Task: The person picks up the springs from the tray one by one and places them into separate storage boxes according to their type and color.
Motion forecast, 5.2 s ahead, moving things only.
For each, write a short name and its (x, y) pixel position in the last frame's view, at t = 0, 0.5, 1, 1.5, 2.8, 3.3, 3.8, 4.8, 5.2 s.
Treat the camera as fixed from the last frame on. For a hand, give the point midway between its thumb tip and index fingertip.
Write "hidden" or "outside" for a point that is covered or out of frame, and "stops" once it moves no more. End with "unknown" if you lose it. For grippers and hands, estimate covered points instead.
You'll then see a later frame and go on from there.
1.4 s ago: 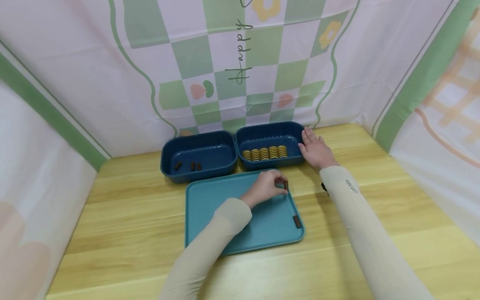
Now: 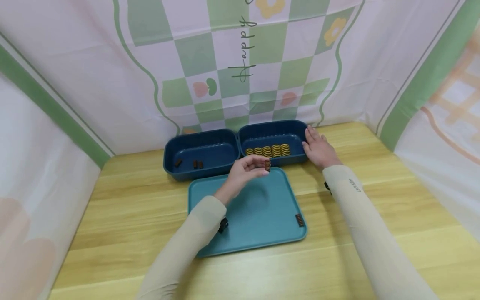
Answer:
small brown spring: (268, 165) (231, 152) (200, 147) (186, 157) (193, 163) stops
small brown spring: (300, 220) (300, 220) (300, 220) (300, 220) (300, 220) (300, 220) (300, 220) (300, 219) (295, 209)
left hand: (277, 166) (241, 152) (211, 147) (197, 162) (203, 156) (263, 160) (307, 217) (312, 223) (308, 211)

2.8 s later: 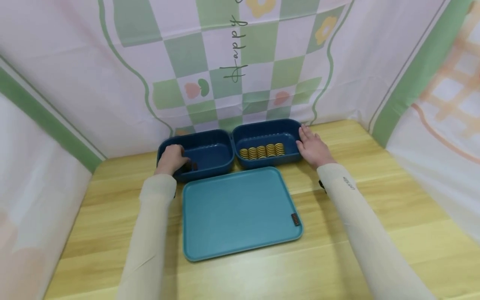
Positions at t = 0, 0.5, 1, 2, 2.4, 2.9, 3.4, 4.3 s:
small brown spring: (295, 219) (295, 219) (295, 219) (296, 218) (291, 208) (276, 191) (248, 172) (200, 157)
left hand: (197, 158) (257, 160) (303, 215) (307, 222) (303, 210) (287, 193) (259, 172) (214, 164)

